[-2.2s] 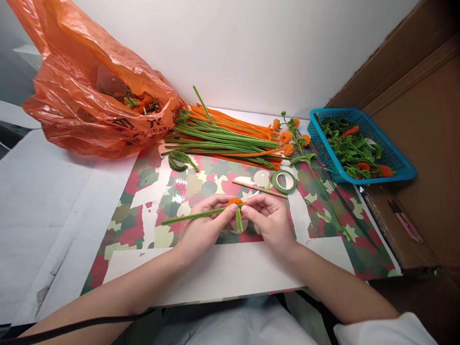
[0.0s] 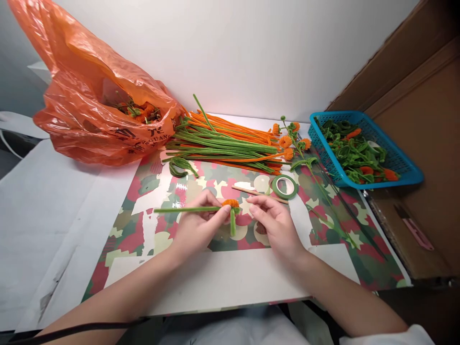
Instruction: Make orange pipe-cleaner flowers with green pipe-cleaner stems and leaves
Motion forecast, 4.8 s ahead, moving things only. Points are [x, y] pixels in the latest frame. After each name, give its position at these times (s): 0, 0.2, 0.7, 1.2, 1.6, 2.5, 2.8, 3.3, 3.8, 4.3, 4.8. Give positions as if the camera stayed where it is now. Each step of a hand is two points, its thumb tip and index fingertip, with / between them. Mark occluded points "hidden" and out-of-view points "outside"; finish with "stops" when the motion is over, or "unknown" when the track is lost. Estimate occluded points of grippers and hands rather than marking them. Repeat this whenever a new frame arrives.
orange pipe-cleaner flower with green stem: [230, 207] [228, 208] [232, 212] [236, 221] [243, 219] [236, 215] [236, 215] [239, 218] [238, 208] [239, 216] [238, 217]
left hand: [232, 207]/[219, 215] [231, 203]/[217, 208] [238, 208]/[221, 213] [239, 212]/[237, 218] [245, 226]/[248, 212] [244, 222]/[238, 225] [245, 223]/[237, 224] [245, 224]/[242, 232] [238, 209]/[232, 223] [240, 213]/[224, 232] [242, 220]/[222, 236]
right hand: [248, 206]/[246, 204] [246, 212]/[243, 208] [240, 219]/[237, 222] [240, 215]/[239, 199] [245, 213]/[245, 208] [238, 220]/[236, 211] [238, 217]/[239, 210] [240, 213]/[239, 212] [234, 227]/[236, 200] [238, 222]/[236, 210] [234, 225]/[237, 212]

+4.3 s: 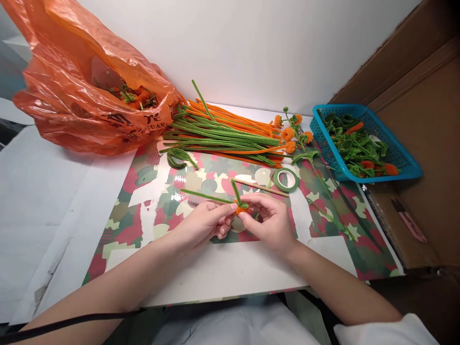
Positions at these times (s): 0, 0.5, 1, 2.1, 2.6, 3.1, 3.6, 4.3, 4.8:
left hand: [242, 206]/[225, 224] [243, 212]/[223, 228] [241, 212]/[225, 229] [247, 219]/[245, 209] [247, 221]/[247, 209] [241, 208]/[236, 205] [241, 215]/[237, 213] [253, 224]/[235, 221] [249, 220]/[232, 217]
right hand: [240, 214]/[237, 203] [235, 217]/[238, 204] [237, 216]/[238, 204] [248, 206]/[246, 206] [250, 208]/[250, 210] [241, 213]/[248, 211] [249, 204]/[254, 205] [250, 213]/[243, 220] [249, 215]/[246, 221]

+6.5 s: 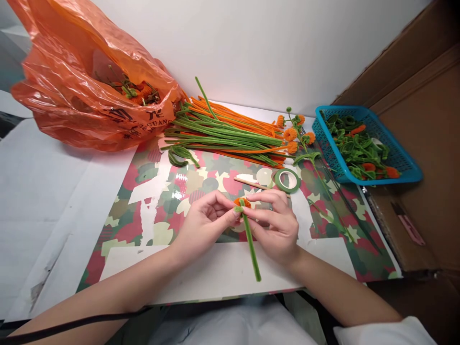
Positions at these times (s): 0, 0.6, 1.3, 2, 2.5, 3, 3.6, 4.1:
left hand: [245, 212]/[232, 213] [250, 238]/[235, 210] [237, 210]/[237, 206] [238, 211]/[235, 215] [238, 209]/[228, 216] [238, 212]/[242, 218] [242, 215]/[240, 217] [242, 210]/[239, 208]

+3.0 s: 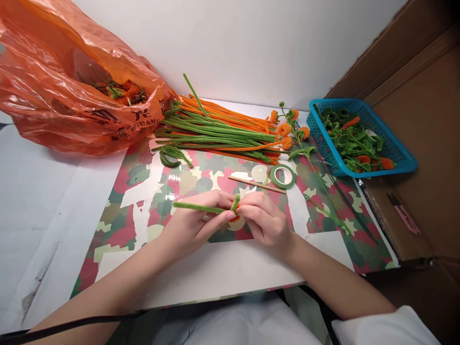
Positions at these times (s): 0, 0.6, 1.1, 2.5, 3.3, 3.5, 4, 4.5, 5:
left hand: [231, 212]/[235, 217] [235, 214]/[234, 216] [235, 209]/[232, 207] [234, 200]/[226, 205] [237, 207]/[228, 205] [236, 210]/[229, 208] [234, 213]/[236, 214] [229, 214]/[237, 221] [236, 208]/[229, 208]
right hand: [246, 214]/[233, 219] [246, 210]/[239, 215] [248, 211]/[239, 215] [243, 207]/[236, 210] [243, 209]/[237, 210] [245, 207]/[238, 210] [244, 207]/[240, 213] [240, 204]/[247, 216] [243, 209]/[238, 210]

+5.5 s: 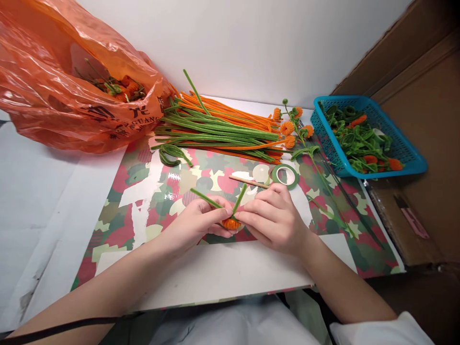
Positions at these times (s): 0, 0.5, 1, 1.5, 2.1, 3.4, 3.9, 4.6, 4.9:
orange pipe-cleaner flower with green stem: [231, 220] [237, 218] [236, 218] [231, 222] [228, 225] [226, 231] [230, 214] [233, 207] [236, 205]
left hand: [236, 210]/[229, 216] [239, 212]/[235, 213] [230, 209]/[227, 219] [238, 209]/[223, 223] [224, 217]/[209, 224] [226, 226]/[202, 230] [226, 209]/[214, 224] [225, 212]/[222, 230] [232, 213]/[226, 227]
right hand: [244, 215]/[237, 221] [247, 213]/[245, 219] [249, 218]/[240, 223] [243, 217]/[242, 231] [242, 220]/[242, 234] [239, 226]/[237, 235] [241, 213]/[236, 221] [240, 214]/[242, 220] [241, 215]/[248, 222]

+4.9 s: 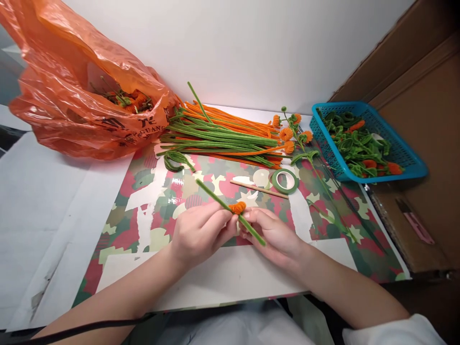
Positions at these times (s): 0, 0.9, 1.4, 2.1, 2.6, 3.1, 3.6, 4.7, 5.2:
left hand: [232, 216]/[227, 230] [228, 213]/[224, 226] [230, 208]/[230, 216] [229, 214]/[229, 224] [232, 216]/[234, 228] [227, 213]/[226, 225] [236, 218]/[233, 205] [236, 209]/[234, 210] [231, 208]/[232, 213]
right hand: [242, 219]/[248, 226] [240, 211]/[242, 217] [240, 210]/[242, 215] [239, 211]/[244, 218] [239, 209]/[240, 210] [241, 208]/[242, 212] [247, 203]/[248, 206] [241, 217]/[242, 216] [240, 216]/[240, 215]

